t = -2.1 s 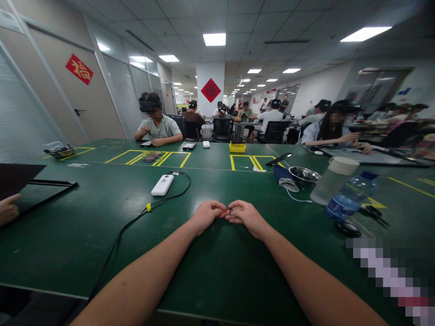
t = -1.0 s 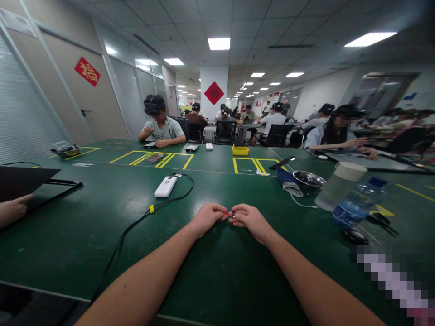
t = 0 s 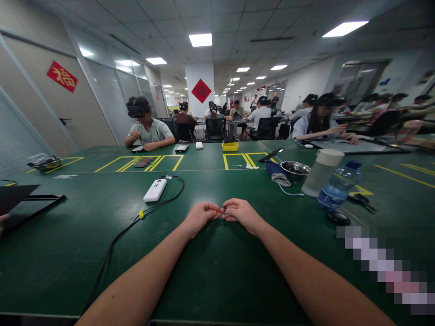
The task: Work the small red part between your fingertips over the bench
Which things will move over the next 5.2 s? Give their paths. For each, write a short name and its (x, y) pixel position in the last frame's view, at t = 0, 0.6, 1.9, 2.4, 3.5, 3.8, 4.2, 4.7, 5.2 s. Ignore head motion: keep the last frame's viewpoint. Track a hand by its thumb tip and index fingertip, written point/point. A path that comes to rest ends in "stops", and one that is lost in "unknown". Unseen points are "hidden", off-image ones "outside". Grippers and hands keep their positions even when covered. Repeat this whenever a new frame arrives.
left hand: (219, 214)/(221, 211) (220, 215)/(221, 212) (210, 203)/(214, 209) (213, 209)/(212, 209) (223, 210)/(225, 208) (222, 211)/(223, 208) (216, 204)/(218, 207) (215, 204)/(216, 209) (217, 208)/(218, 209)
right hand: (226, 212)/(224, 206) (226, 212)/(223, 207) (224, 209)/(221, 207) (224, 212)/(222, 207) (231, 208)/(228, 204) (228, 209)/(227, 205) (230, 199)/(226, 203) (228, 206)/(226, 204) (225, 207)/(224, 205)

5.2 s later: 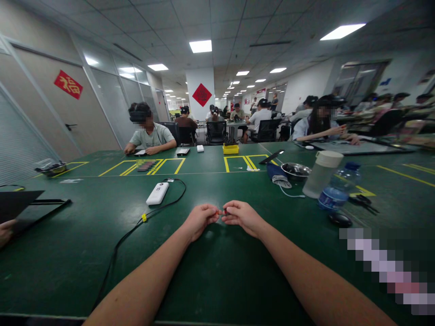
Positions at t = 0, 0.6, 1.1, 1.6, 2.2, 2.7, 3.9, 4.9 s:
left hand: (218, 211)/(219, 212) (219, 208)/(222, 211) (222, 215)/(221, 211) (220, 212)/(222, 204) (219, 213)/(222, 206) (221, 214)/(224, 208) stops

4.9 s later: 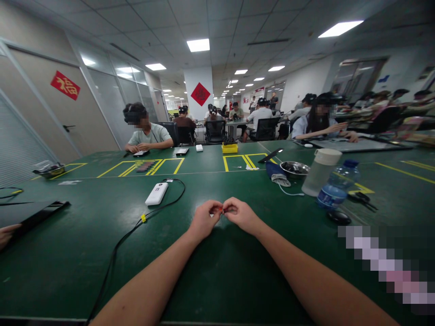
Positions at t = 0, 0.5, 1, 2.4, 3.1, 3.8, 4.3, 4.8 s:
small red part: (220, 210) (219, 211) (221, 209) (216, 205) (209, 200) (215, 208) (220, 209) (220, 211)
small black and silver part: (224, 210) (222, 211) (226, 207) (231, 198) (228, 201) (228, 207) (223, 209) (224, 210)
left hand: (219, 213)/(224, 208) (218, 213)/(223, 209) (220, 210)/(220, 208) (215, 207)/(214, 200) (208, 203)/(205, 198) (214, 207)/(213, 202) (221, 213)/(220, 209) (221, 213)/(220, 210)
right hand: (227, 215)/(223, 210) (224, 216)/(222, 210) (229, 211)/(227, 205) (235, 202)/(236, 196) (233, 204)/(234, 197) (230, 206)/(231, 201) (225, 215)/(225, 208) (226, 214)/(225, 209)

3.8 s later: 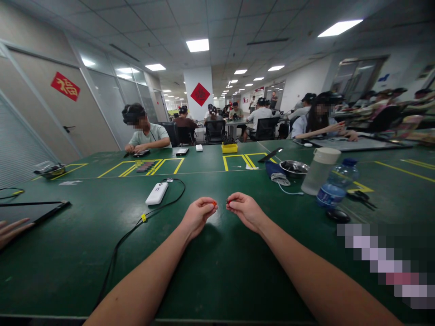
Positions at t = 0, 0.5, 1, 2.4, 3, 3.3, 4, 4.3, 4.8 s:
small black and silver part: (228, 206) (223, 208) (224, 209) (225, 207) (228, 205) (225, 210) (223, 210) stops
left hand: (214, 205)/(213, 201) (221, 211)/(220, 207) (221, 211)/(220, 209) (221, 210)/(222, 205) (223, 210)/(226, 207) (221, 210)/(222, 211) (221, 212)/(221, 205) stops
right hand: (230, 205)/(231, 200) (225, 214)/(225, 207) (226, 213)/(225, 208) (222, 214)/(220, 205) (225, 210)/(227, 203) (222, 216)/(222, 210) (223, 212)/(223, 208) stops

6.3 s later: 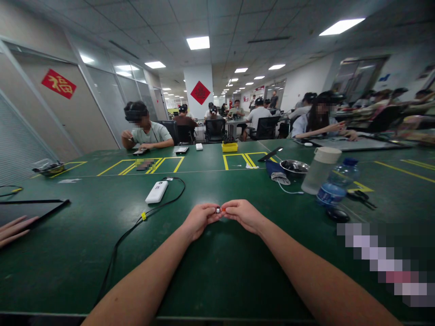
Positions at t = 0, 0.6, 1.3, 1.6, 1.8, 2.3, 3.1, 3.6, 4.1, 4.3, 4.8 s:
left hand: (218, 210)/(220, 207) (223, 213)/(225, 208) (217, 211)/(220, 208) (224, 215)/(226, 209) (223, 215)/(226, 209) (217, 216)/(221, 208) (224, 217)/(226, 210) (220, 213)/(221, 208) (224, 216)/(225, 209) (225, 216)/(226, 208) (220, 214)/(220, 208)

